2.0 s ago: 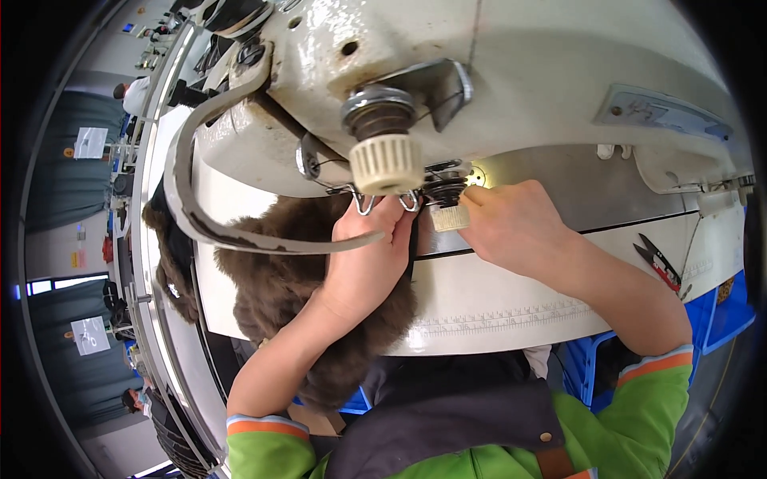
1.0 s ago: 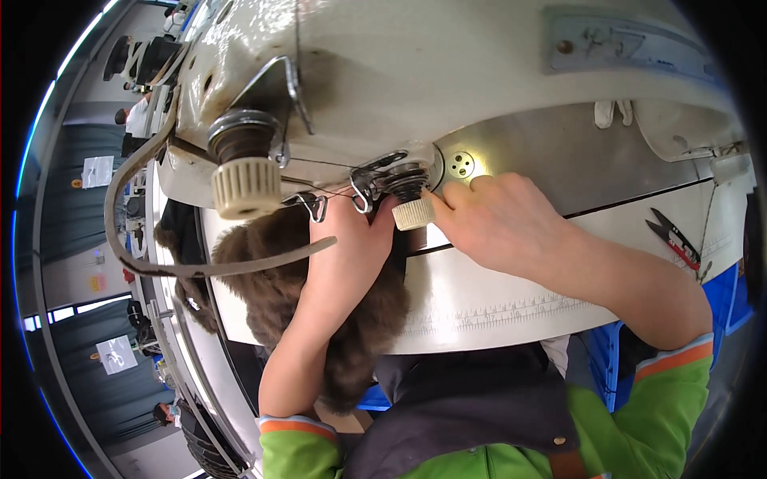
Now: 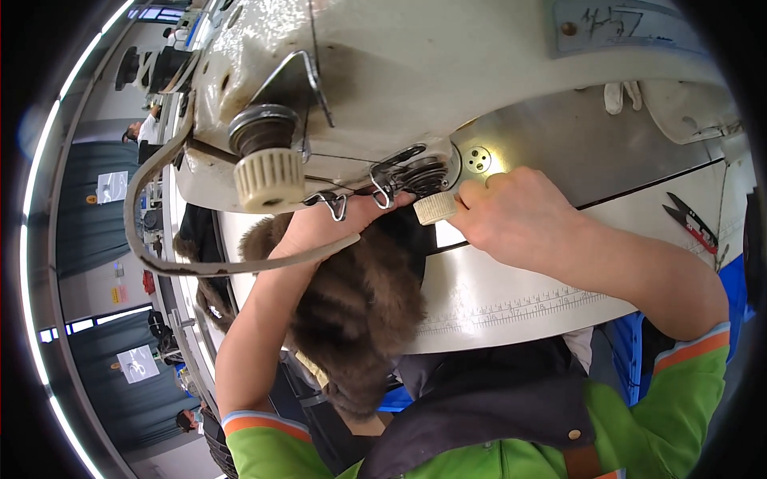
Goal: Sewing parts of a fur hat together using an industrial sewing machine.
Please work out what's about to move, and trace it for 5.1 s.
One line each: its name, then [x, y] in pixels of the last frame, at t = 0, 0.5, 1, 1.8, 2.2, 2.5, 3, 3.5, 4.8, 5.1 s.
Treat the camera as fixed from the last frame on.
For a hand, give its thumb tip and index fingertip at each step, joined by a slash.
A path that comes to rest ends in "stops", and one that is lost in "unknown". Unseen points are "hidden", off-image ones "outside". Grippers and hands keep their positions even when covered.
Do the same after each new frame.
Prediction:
brown fur hat with black lining: [350, 302] [352, 303] [351, 301] [362, 310] [345, 300] [336, 297] [347, 305] [355, 289] [437, 422] [557, 450]
left hand: [404, 198]/[396, 178] [423, 201]/[414, 184] [415, 198]/[404, 192] [414, 199]/[410, 192] [414, 207]/[419, 191] [414, 214]/[427, 192] [410, 199]/[415, 184] [406, 208]/[405, 198] [369, 451]/[361, 425] [462, 452]/[461, 449]
right hand: [480, 218]/[443, 191] [478, 216]/[444, 192] [478, 215]/[446, 191] [481, 222]/[461, 199] [484, 224]/[457, 195] [489, 225]/[458, 195] [485, 216]/[451, 187] [470, 218]/[441, 188] [448, 353]/[397, 349] [631, 423]/[633, 410]

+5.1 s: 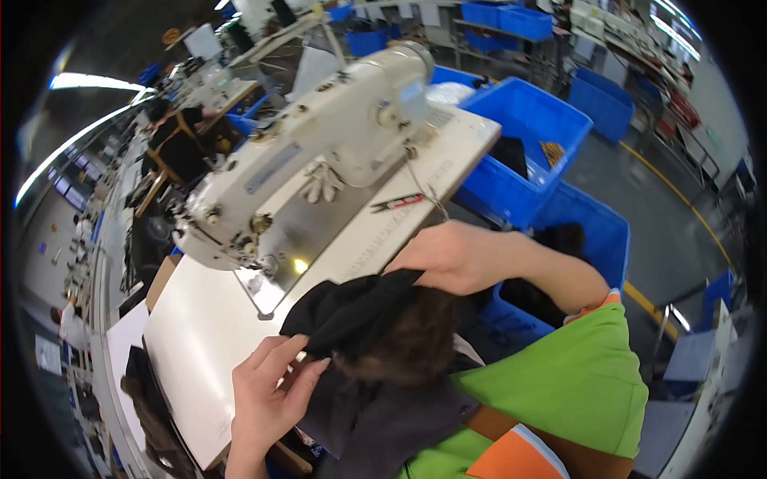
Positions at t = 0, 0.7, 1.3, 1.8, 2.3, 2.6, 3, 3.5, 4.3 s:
brown fur hat with black lining: [378, 326] [555, 256] hidden hidden hidden hidden hidden hidden hidden
brown fur hat with black lining: [150, 407] [150, 407] [150, 407] [150, 407] [150, 407] [150, 407] [150, 407] [153, 420] [207, 392]
left hand: [322, 365]/[307, 347] [450, 458]/[468, 425] [277, 466]/[270, 461] outside/[161, 468] outside outside/[150, 476] outside/[152, 455] [162, 381]/[143, 374] [229, 428]/[210, 419]
right hand: [418, 283]/[391, 271] [571, 274]/[573, 276] [466, 321]/[460, 315] [458, 309]/[460, 301] [414, 327]/[414, 321] [428, 309]/[428, 304] [429, 321]/[431, 315] [289, 377]/[289, 382] [225, 351]/[237, 372]

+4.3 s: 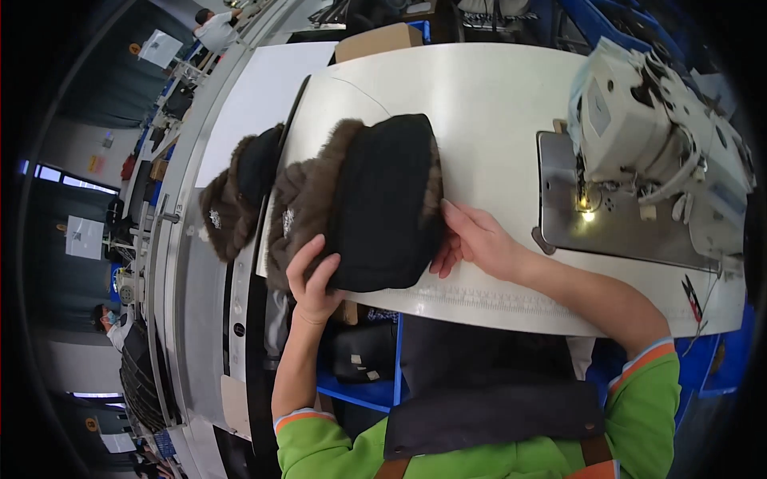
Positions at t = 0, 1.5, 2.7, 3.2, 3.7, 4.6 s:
brown fur hat with black lining: [357, 206] [436, 314] [479, 240] [471, 253] [480, 258] [490, 231]
left hand: [345, 267]/[338, 256] [459, 283]/[462, 238] [408, 253]/[416, 228] [424, 231]/[407, 192] [427, 190]/[409, 158] [548, 361]/[547, 302]
right hand: [447, 206]/[428, 233] [542, 325]/[534, 266] [569, 313]/[583, 273] [508, 328]/[511, 293] [588, 282]/[558, 307] [517, 362]/[529, 352]

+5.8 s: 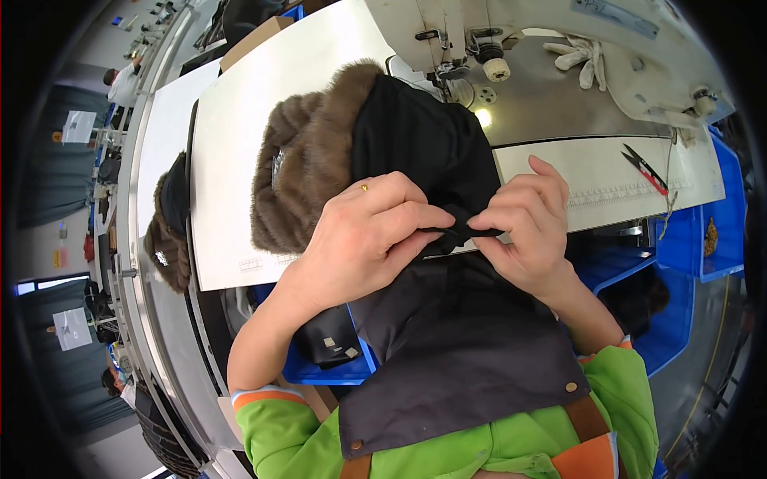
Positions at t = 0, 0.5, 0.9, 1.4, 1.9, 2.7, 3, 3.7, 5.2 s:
brown fur hat with black lining: [372, 158] [372, 159] [365, 156] [296, 227] [334, 185] [329, 182] [342, 195] [337, 192] [331, 183]
left hand: [425, 235]/[446, 216] [435, 231]/[434, 222] [419, 230]/[434, 219] [397, 178]/[401, 171] [446, 130]/[443, 127] [413, 155]/[420, 153] [436, 157]/[435, 141] [432, 136]/[434, 127] [430, 108]/[427, 107]
right hand: [480, 230]/[483, 219] [473, 250]/[499, 241] [471, 236]/[476, 213] [359, 235]/[343, 240] [485, 141]/[484, 136] [457, 126]/[467, 137] [450, 119]/[460, 126] [487, 131]/[475, 113] [480, 129]/[470, 117]

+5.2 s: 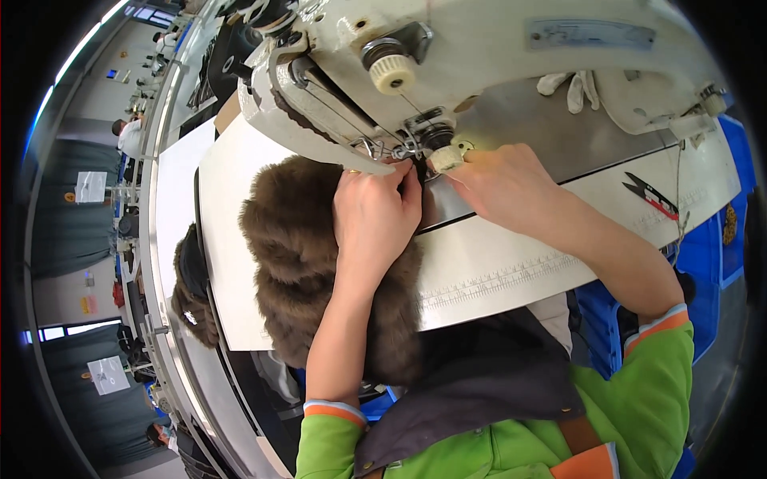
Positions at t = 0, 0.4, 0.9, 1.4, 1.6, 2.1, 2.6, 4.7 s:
brown fur hat with black lining: [326, 266] [344, 277] [327, 273] [392, 294] [394, 295] [388, 293] [388, 292] [340, 272]
left hand: [411, 174]/[407, 172] [376, 178]/[397, 160] [375, 157]/[376, 143] [369, 184]/[382, 167] [371, 195]/[371, 181] [381, 178]/[392, 164] [375, 173]/[372, 160] [425, 219]/[417, 206]
right hand: [466, 184]/[454, 172] [451, 279]/[434, 239] [391, 221]/[380, 230] [432, 201]/[430, 210] [423, 202]/[421, 207] [407, 189]/[413, 205] [419, 231]/[403, 185] [441, 222]/[432, 216]

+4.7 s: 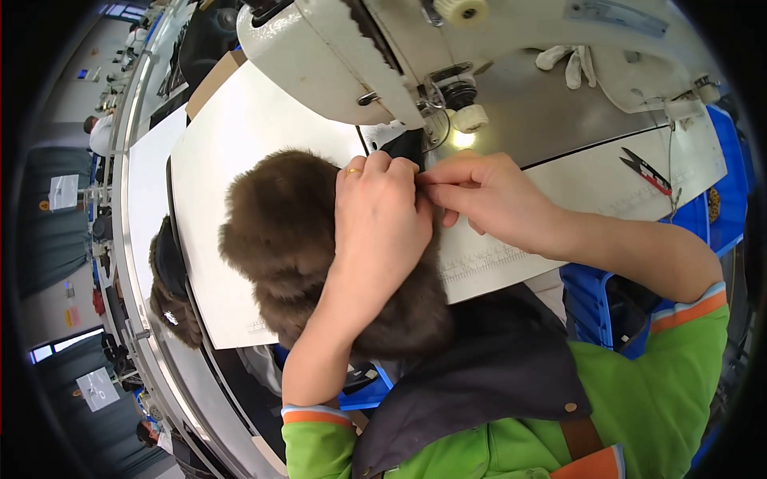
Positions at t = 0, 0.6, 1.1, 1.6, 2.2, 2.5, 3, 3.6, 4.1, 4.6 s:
brown fur hat with black lining: [330, 254] [329, 251] [317, 249] [343, 244] [344, 249] [339, 247] [336, 247] [344, 255] [368, 257] [360, 255]
left hand: [420, 193]/[412, 178] [429, 194]/[425, 184] [421, 239]/[419, 203] [418, 176]/[416, 153] [413, 158]/[406, 154] [414, 168]/[408, 170] [424, 180]/[418, 176] [417, 172]/[412, 166] [384, 179]/[368, 165] [423, 178]/[414, 170]
right hand: [439, 195]/[426, 189] [454, 175]/[426, 153] [465, 207]/[444, 181] [476, 199]/[452, 180] [465, 179]/[454, 169] [459, 196]/[440, 180] [465, 201]/[451, 183] [467, 203]/[461, 193] [464, 199]/[424, 173] [471, 213]/[445, 198]

